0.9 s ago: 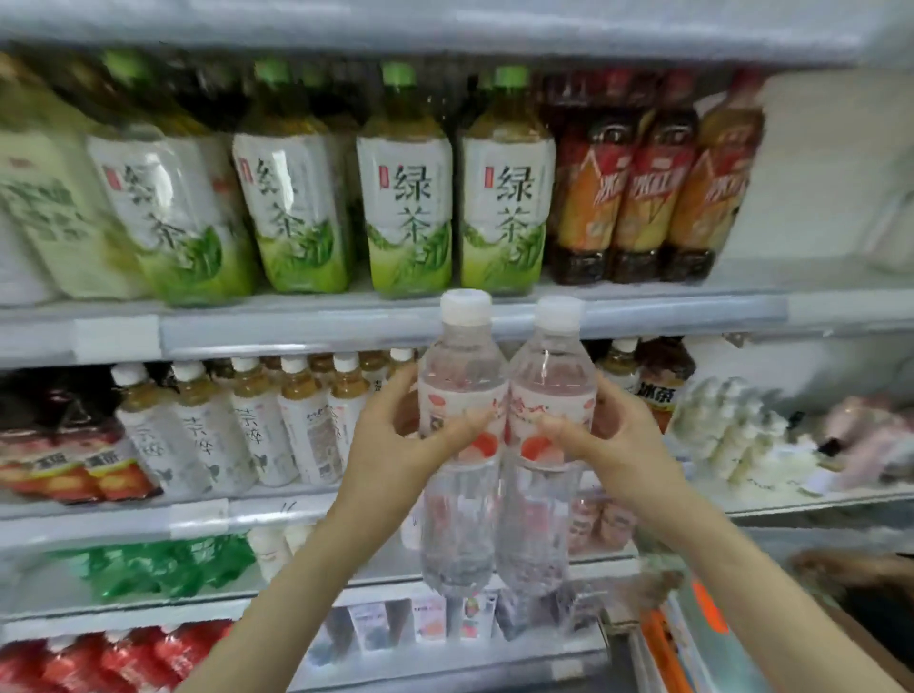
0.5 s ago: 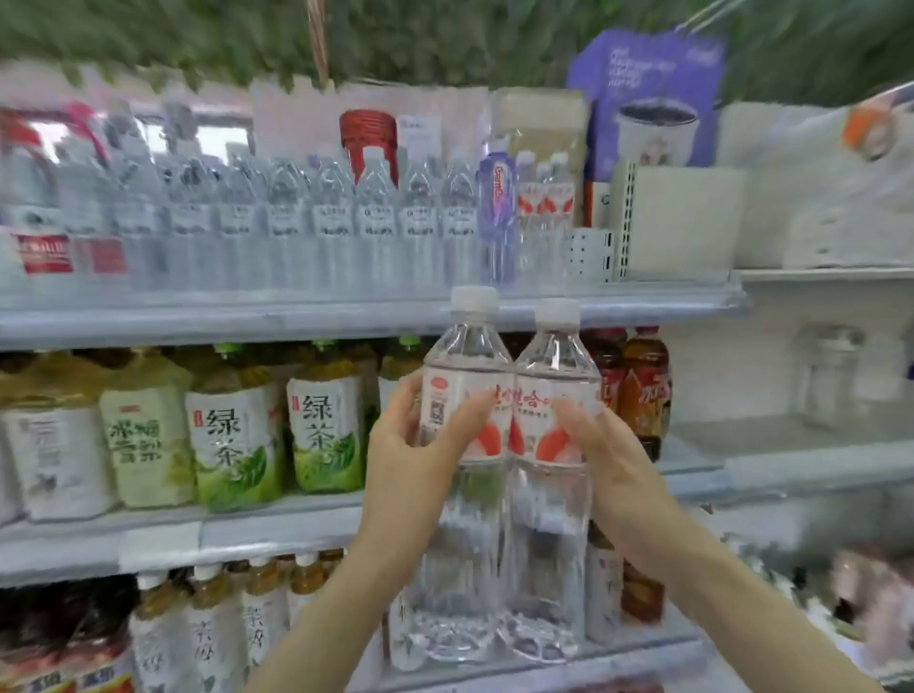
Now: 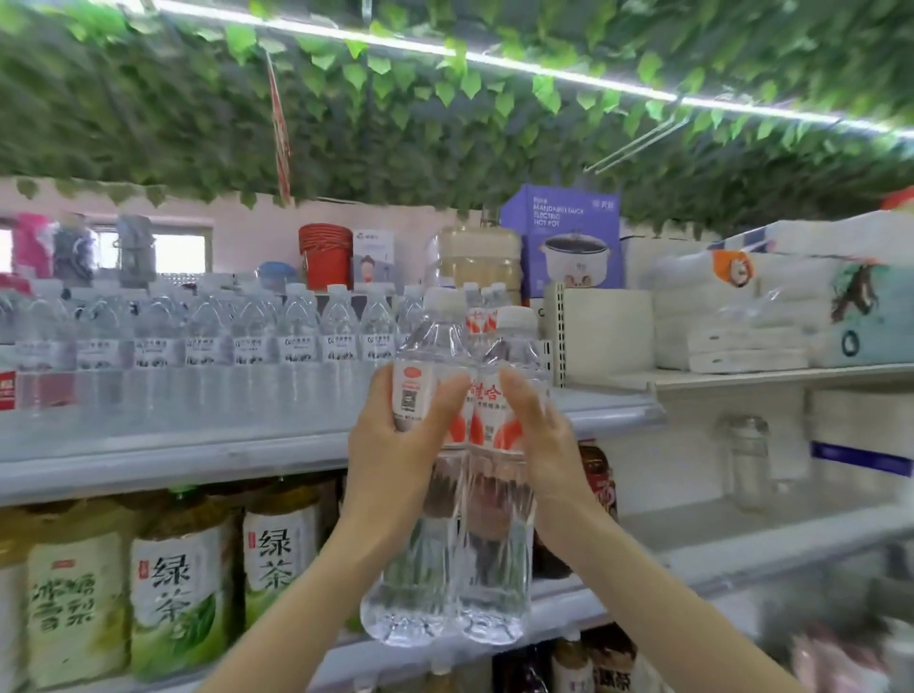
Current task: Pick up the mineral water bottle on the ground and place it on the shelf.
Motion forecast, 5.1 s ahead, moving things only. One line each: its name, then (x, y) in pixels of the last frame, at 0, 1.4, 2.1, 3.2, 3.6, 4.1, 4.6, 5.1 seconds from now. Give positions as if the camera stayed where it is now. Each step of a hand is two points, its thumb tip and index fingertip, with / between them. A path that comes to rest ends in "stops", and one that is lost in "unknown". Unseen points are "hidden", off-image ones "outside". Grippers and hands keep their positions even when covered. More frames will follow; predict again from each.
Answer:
clear water bottle with red and white label: (424, 469) (447, 338) (435, 332) (432, 336) (459, 321) (499, 301) (514, 339) (509, 339)
clear water bottle with red and white label: (504, 476) (512, 332) (498, 336) stops
left hand: (466, 381)/(447, 372) (418, 282)/(432, 300) (409, 278)/(421, 301) (408, 286)/(414, 301) (450, 272)/(444, 286) (477, 288)/(444, 268) (449, 348)/(436, 316) (457, 356)/(444, 322)
right hand: (491, 377)/(485, 373) (500, 304)/(493, 321) (486, 368)/(494, 348) (479, 384)/(490, 314) (470, 362)/(451, 316) (478, 343)/(485, 304) (497, 368)/(518, 343) (506, 382)/(523, 349)

